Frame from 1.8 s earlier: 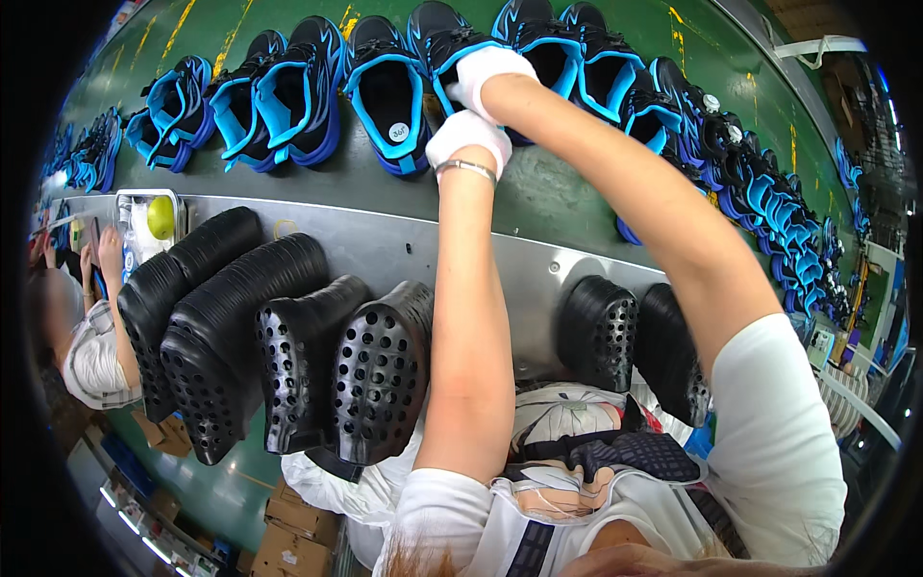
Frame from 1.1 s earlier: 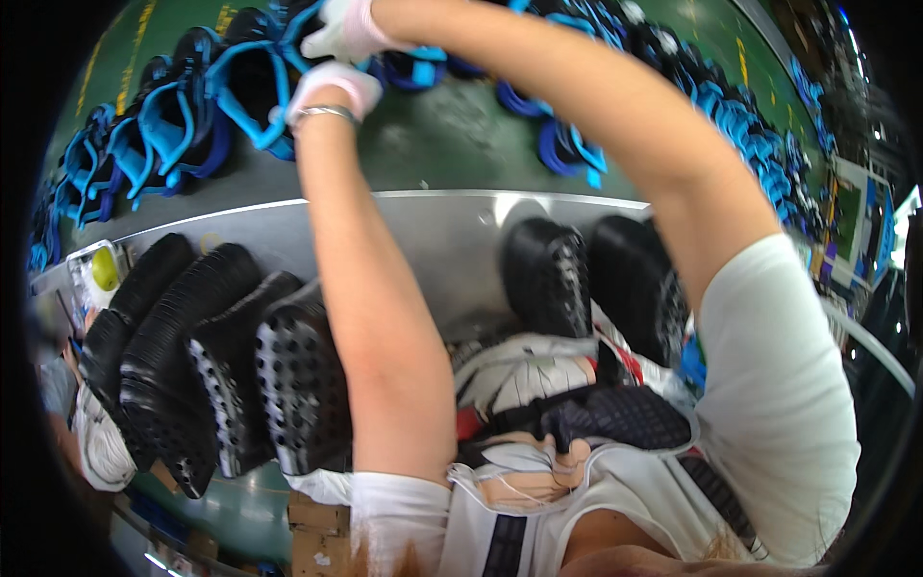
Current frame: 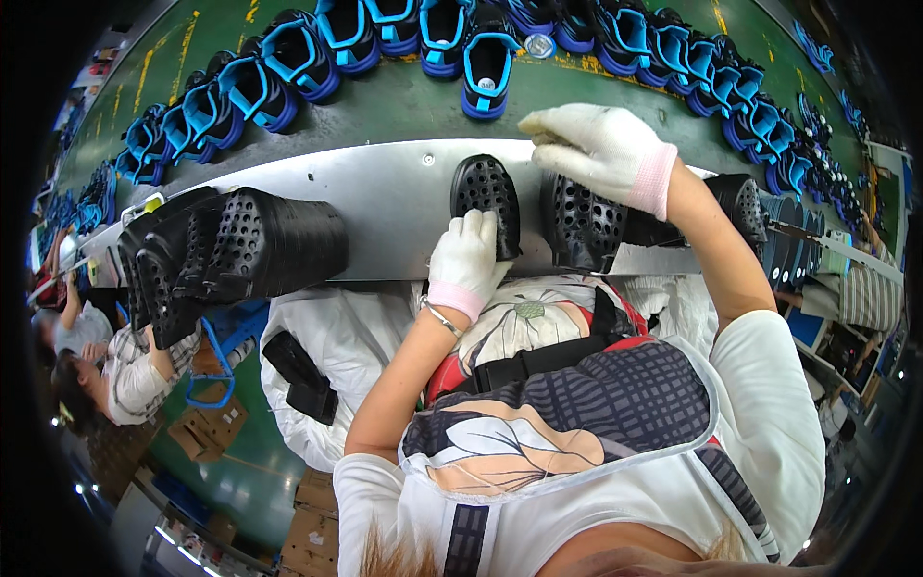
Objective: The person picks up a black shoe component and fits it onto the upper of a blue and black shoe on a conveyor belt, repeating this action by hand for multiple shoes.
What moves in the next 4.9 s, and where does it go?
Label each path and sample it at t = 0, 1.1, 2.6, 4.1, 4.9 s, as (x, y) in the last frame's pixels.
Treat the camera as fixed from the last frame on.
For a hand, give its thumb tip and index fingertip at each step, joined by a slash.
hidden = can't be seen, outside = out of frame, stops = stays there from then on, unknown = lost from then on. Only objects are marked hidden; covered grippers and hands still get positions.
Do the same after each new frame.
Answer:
black and blue sneaker: (346, 32) (346, 32) (347, 30) (296, 54) (296, 54)
black and blue sneaker: (392, 22) (392, 22) (392, 22) (392, 22) (358, 14)
black perforated shoe insert: (486, 202) (312, 75) hidden hidden hidden
left hand: (502, 265)/(493, 216) (308, 59)/(325, 51) (395, 54)/(380, 65) (400, 37)/(369, 14) (394, 53)/(377, 61)
right hand: (546, 151)/(534, 123) (355, 107)/(407, 80) (340, 38)/(357, 32) (498, 23)/(506, 10) (547, 33)/(553, 26)

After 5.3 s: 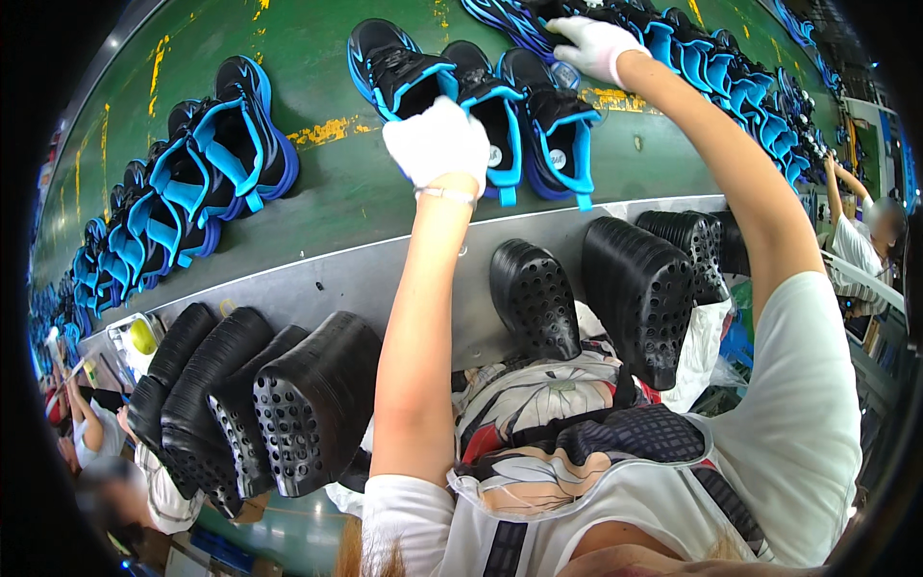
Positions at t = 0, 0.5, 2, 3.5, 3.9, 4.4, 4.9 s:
black and blue sneaker: (399, 79) (403, 127) (403, 127) (349, 80) (348, 88) (304, 108) (294, 126)
black and blue sneaker: (486, 115) (486, 115) (486, 115) (486, 115) (486, 115) (486, 115) (432, 135)
black and blue sneaker: (552, 125) (552, 125) (552, 125) (552, 125) (552, 125) (552, 125) (505, 143)
black perforated shoe insert: (545, 303) (545, 303) (618, 338) hidden hidden hidden hidden
left hand: (467, 120)/(445, 128) (409, 193)/(385, 166) (588, 385)/(602, 271) (419, 146)/(407, 137) (410, 154)/(407, 152) (359, 129)/(338, 127) (399, 74)/(393, 80)
right hand: (558, 48)/(553, 24) (665, 174)/(660, 157) (675, 384)/(681, 350) (370, 108)/(391, 99) (337, 81)/(371, 91) (380, 87)/(392, 67) (485, 109)/(487, 89)

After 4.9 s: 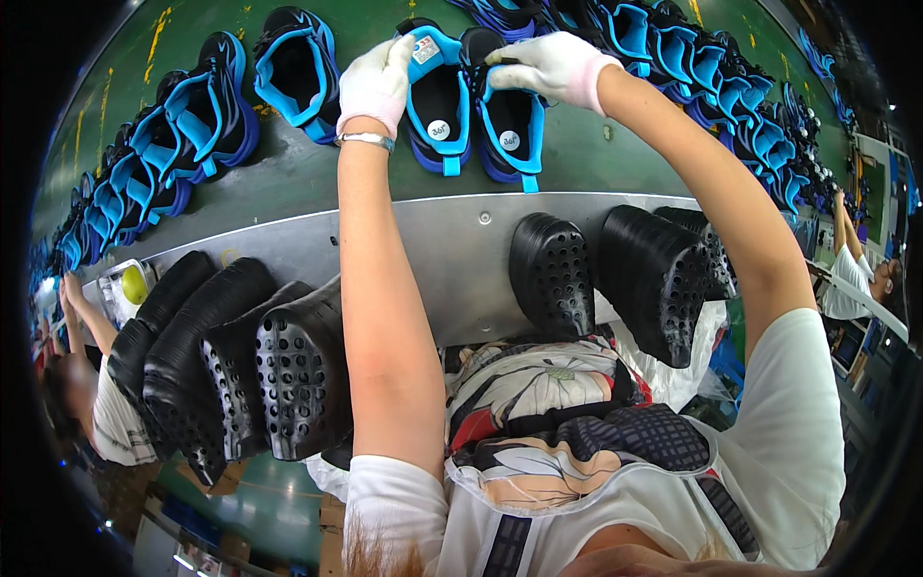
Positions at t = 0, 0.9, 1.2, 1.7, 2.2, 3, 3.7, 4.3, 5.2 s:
black and blue sneaker: (436, 101) (340, 90) (340, 90) (340, 90) (340, 90) (340, 90) (329, 85) (333, 90) (268, 113)
black and blue sneaker: (508, 115) (419, 103) stops
black perforated shoe insert: hidden (685, 241) (681, 236) (682, 235) (739, 255) (424, 218) hidden hidden hidden
left hand: (410, 37)/(402, 44) (351, 127)/(352, 134) (377, 191)/(358, 177) (432, 223)/(420, 205) (444, 215)/(435, 198) (377, 180)/(403, 158) (393, 142)/(378, 128) (395, 137)/(390, 139) (405, 165)/(389, 137)
right hand: (492, 79)/(495, 61) (748, 272)/(745, 262) (681, 281)/(691, 249) (680, 281)/(692, 247) (738, 292)/(740, 254) (469, 267)/(481, 204) (347, 112)/(368, 100) (341, 101)/(346, 98) (713, 277)/(715, 260)

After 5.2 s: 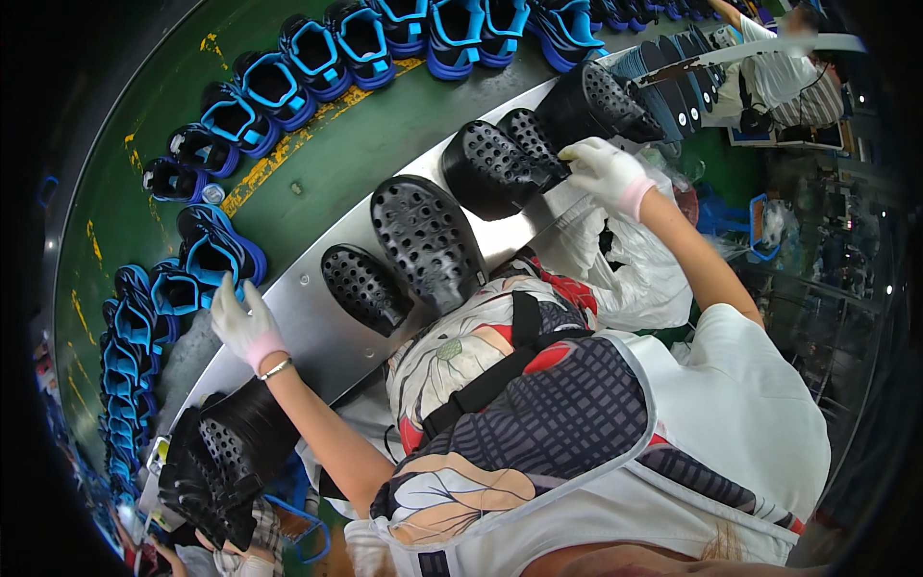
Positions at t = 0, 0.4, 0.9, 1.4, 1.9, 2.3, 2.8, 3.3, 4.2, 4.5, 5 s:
black and blue sneaker: (221, 248) (221, 248) (221, 248) (221, 248) (187, 270) (188, 258) (190, 260) (168, 297) (119, 266) stops
small black and blue shoe: (176, 180) (176, 180) (176, 180) (176, 180) (176, 180) (176, 180) (176, 180) (176, 180) (135, 217) (128, 221) (108, 216)
small black and blue shoe: (205, 151) (205, 151) (205, 151) (205, 151) (205, 151) (205, 151) (205, 151) (205, 151) (172, 192) (160, 198) (132, 185)
black perforated shoe insert: (534, 144) (555, 131) (286, 227) (202, 348) (174, 315) hidden hidden hidden hidden hidden hidden
left hand: (245, 282)/(228, 272) (277, 280)/(265, 269) (214, 261)/(268, 192) (216, 331)/(222, 302) (233, 284)/(221, 276) (241, 256)/(233, 254) (259, 248)/(260, 251) (210, 292)/(202, 302) (183, 186)/(152, 184) (164, 194)/(149, 192) (128, 243)/(119, 262)
right hand: (575, 175)/(567, 158) (569, 178)/(563, 156) (381, 221)/(341, 184) (253, 332)/(261, 296) (203, 279)/(233, 245) (220, 247)/(223, 234) (214, 258)/(217, 246) (197, 245)/(209, 230) (240, 166)/(251, 154) (252, 157)/(250, 144) (248, 155)/(236, 146)

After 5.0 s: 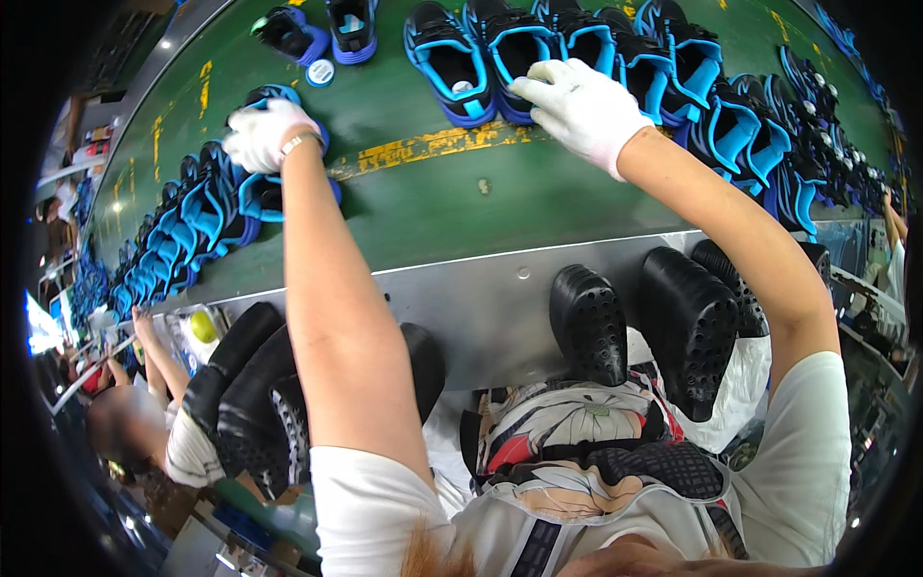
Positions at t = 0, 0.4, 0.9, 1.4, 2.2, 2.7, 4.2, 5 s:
black and blue sneaker: (274, 196) (273, 199) (298, 167) (238, 223) stops
black and blue sneaker: (277, 123) (273, 129) (355, 122) (274, 165) stops
black and blue sneaker: (448, 65) (448, 65) (457, 146) (477, 168) (379, 151) stops
black and blue sneaker: (515, 55) (504, 53) (511, 115) (529, 133) (430, 124) stops
left hand: (280, 94)/(255, 110) (299, 137)/(276, 139) (371, 152)/(349, 151) (470, 114)/(456, 122) (420, 168)/(396, 156) (422, 245)/(401, 226) (469, 357)/(459, 339) (295, 465)/(285, 447)
right hand: (540, 108)/(526, 87) (492, 112)/(470, 86) (498, 206)/(480, 178) (554, 172)/(546, 139) (795, 282)/(792, 268) (782, 306)/(789, 284) (645, 415)/(644, 398) (418, 472)/(421, 452)

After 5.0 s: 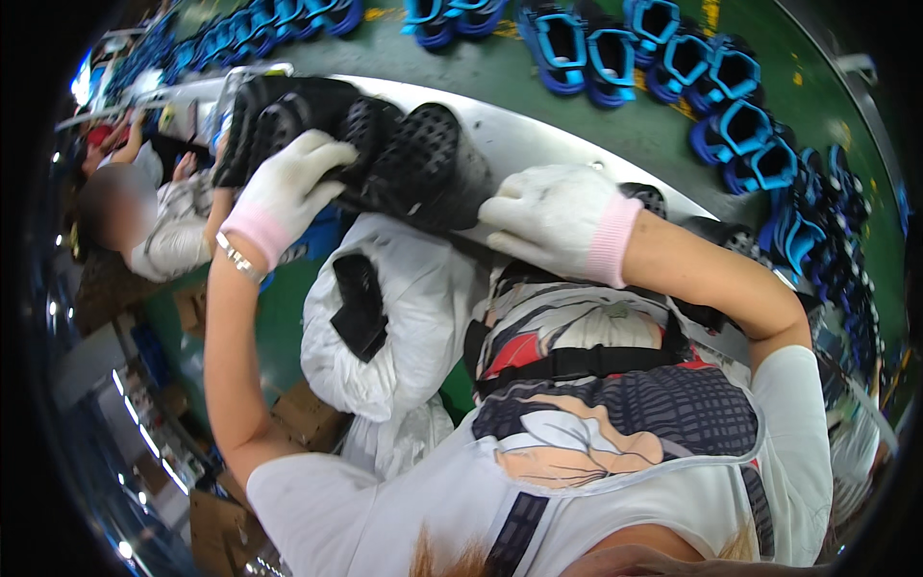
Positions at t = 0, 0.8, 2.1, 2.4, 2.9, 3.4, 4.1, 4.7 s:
black and blue sneaker: (554, 46) (554, 46) (533, 32) (529, 31) (523, 27) (515, 34) (514, 24) (514, 24)
black perforated shoe insert: (361, 141) (576, 112) (545, 39) hidden hidden hidden hidden hidden
black perforated shoe insert: hidden (367, 154) (367, 154) (367, 154) (367, 154) (367, 154) (375, 140) (598, 103)
left hand: (331, 189)/(348, 158) (571, 171)/(545, 98) (571, 74)/(557, 62) (567, 71)/(553, 63) (562, 69)/(556, 67) (559, 67)/(546, 52) (374, 196)/(388, 161) (560, 159)/(552, 127)
right hand: (499, 240)/(512, 223) (618, 132)/(586, 127) (564, 43)/(580, 46) (544, 30)/(556, 36) (535, 27)/(538, 26) (529, 24)/(535, 23) (668, 206)/(667, 197) (657, 125)/(631, 126)

